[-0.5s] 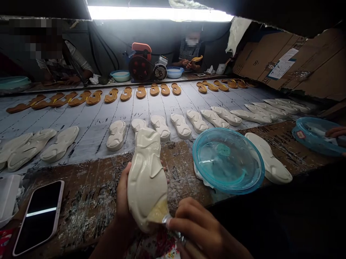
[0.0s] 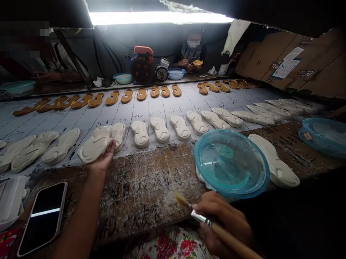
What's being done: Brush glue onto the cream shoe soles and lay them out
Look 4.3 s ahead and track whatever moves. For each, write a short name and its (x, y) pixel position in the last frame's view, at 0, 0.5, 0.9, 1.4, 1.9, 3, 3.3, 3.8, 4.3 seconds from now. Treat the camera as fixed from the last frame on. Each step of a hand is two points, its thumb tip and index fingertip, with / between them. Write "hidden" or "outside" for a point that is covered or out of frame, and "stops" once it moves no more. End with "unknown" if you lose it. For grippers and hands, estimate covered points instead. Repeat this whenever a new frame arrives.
wooden-handled glue brush: (208, 222) (239, 166) (241, 171) (230, 184) (212, 200) (243, 182) (218, 236) (220, 237) (176, 232)
cream shoe sole: (96, 145) (114, 137) stops
cream shoe sole: (118, 134) (134, 140) (148, 146) (169, 201) (170, 206) (167, 180) (174, 184) (169, 186) hidden
right hand: (206, 217)/(199, 211) (220, 165)/(224, 174) (223, 168)/(226, 180) (225, 187)/(220, 180) (218, 211)/(208, 211) (218, 179)/(218, 188) (196, 227)/(187, 223) (203, 225)/(192, 223) (187, 255)/(178, 251)

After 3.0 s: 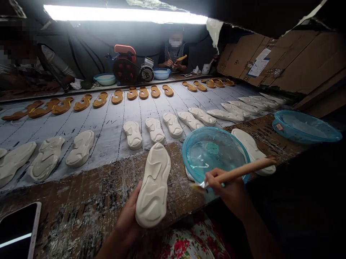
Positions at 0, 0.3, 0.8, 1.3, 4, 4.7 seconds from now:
wooden-handled glue brush: (227, 176) (204, 238) (205, 240) (162, 241) (167, 245) (192, 206)
cream shoe sole: (154, 185) (159, 189) (152, 194) hidden (127, 208) (142, 208)
left hand: (146, 184)/(159, 182) (150, 184)/(168, 196) (146, 190)/(159, 188) unknown
right hand: (205, 176)/(205, 185) (182, 232)/(173, 229) (189, 229)/(177, 230) outside outside (168, 195)/(160, 196)

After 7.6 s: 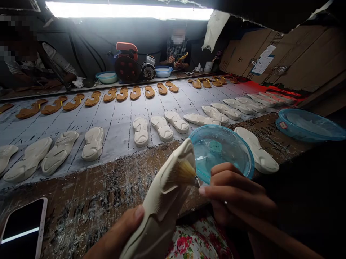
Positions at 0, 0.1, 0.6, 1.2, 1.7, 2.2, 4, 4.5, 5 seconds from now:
wooden-handled glue brush: (219, 200) (222, 203) (238, 191) (234, 194) (213, 218) (208, 243) (221, 210) (174, 222) (149, 238)
cream shoe sole: (158, 196) (160, 201) (154, 189) (160, 179) (162, 190) (157, 179) (162, 200) (164, 173) (136, 182)
right hand: (208, 193)/(201, 198) (213, 193)/(205, 195) (203, 181)/(200, 191) (206, 184)/(201, 189) (189, 211)/(180, 214) (181, 230)/(172, 231) (204, 199)/(194, 198) (188, 235)/(178, 237) outside

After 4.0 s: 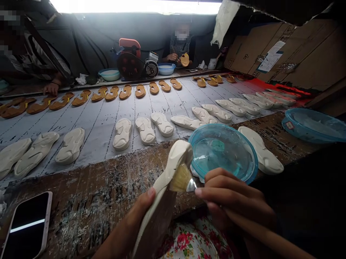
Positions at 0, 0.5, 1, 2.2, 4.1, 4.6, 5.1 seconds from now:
wooden-handled glue brush: (224, 210) (176, 220) (151, 234) (221, 175) hidden (276, 175) (279, 187)
cream shoe sole: (164, 198) (164, 171) (137, 179) (158, 199) (50, 149) stops
cream shoe sole: (145, 129) (145, 129) (145, 129) (145, 129) (125, 126) (154, 138) (162, 121)
cream shoe sole: (188, 122) (188, 122) (188, 122) (188, 122) (188, 122) (188, 122) (161, 113)
left hand: (157, 187)/(171, 187) (159, 195)/(170, 175) (122, 169)/(148, 165) (149, 183)/(162, 186) (120, 129)/(118, 127) (143, 144)/(147, 137) (160, 111)/(162, 112)
right hand: (207, 198)/(197, 196) (190, 234)/(179, 234) outside/(149, 255) (196, 162)/(190, 159) unknown

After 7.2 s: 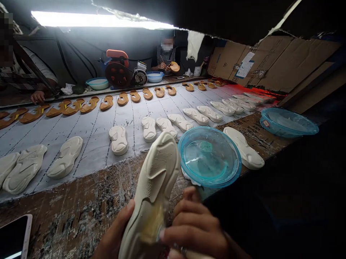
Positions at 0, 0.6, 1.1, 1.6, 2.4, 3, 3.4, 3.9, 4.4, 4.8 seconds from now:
wooden-handled glue brush: (173, 243) (217, 159) (208, 216) (216, 222) (225, 211) (226, 153) (233, 175) (227, 204) (193, 218) (178, 214)
cream shoe sole: (153, 194) (149, 186) (166, 186) (162, 184) (159, 180) (151, 196) (172, 198) (179, 187) (179, 182) (151, 166)
left hand: (134, 208)/(146, 196) (144, 185)/(155, 182) (154, 185)/(165, 195) (153, 186)/(168, 194) (148, 175)/(163, 173) (142, 180)/(161, 176) (159, 189)/(173, 192) (167, 183)/(179, 176) (169, 178)/(178, 179) (129, 173)/(145, 162)
right hand: (174, 249)/(165, 242) (198, 163)/(202, 169) (186, 214)/(177, 216) (195, 218)/(186, 219) (204, 201)/(199, 204) (210, 157)/(211, 167) (211, 171)/(205, 167) (211, 200)/(202, 197) (210, 241)/(197, 230) (190, 228)/(180, 226)

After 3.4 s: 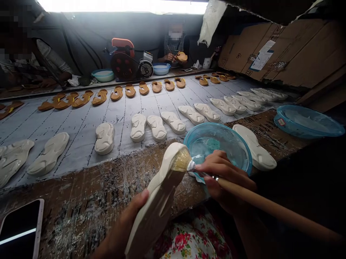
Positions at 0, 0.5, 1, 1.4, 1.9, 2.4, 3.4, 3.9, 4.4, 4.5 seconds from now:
wooden-handled glue brush: (227, 186) (214, 219) (174, 230) (162, 220) (189, 220) (227, 162) (205, 223) (239, 175) (229, 152) (235, 152)
cream shoe sole: (138, 127) (138, 127) (138, 127) (138, 127) (138, 127) (138, 127) (138, 127) (138, 127) (164, 125) (173, 125)
cream shoe sole: (158, 201) (164, 193) (165, 188) (138, 168) (154, 188) (172, 190) (139, 176) (74, 144) stops
left hand: (149, 189)/(165, 192) (154, 185)/(172, 176) (158, 180)/(170, 180) (120, 171)/(140, 159) (152, 168)/(166, 160) (156, 174)/(169, 178) (128, 167)/(145, 158) (106, 136)/(109, 135) unknown
right hand: (204, 177)/(196, 174) (197, 212)/(188, 207) outside/(178, 243) (171, 238)/(164, 233) (201, 226)/(192, 228) (207, 158)/(201, 152) (198, 229)/(188, 222) (219, 171)/(214, 170) (213, 157)/(217, 162) (217, 157)/(220, 164)

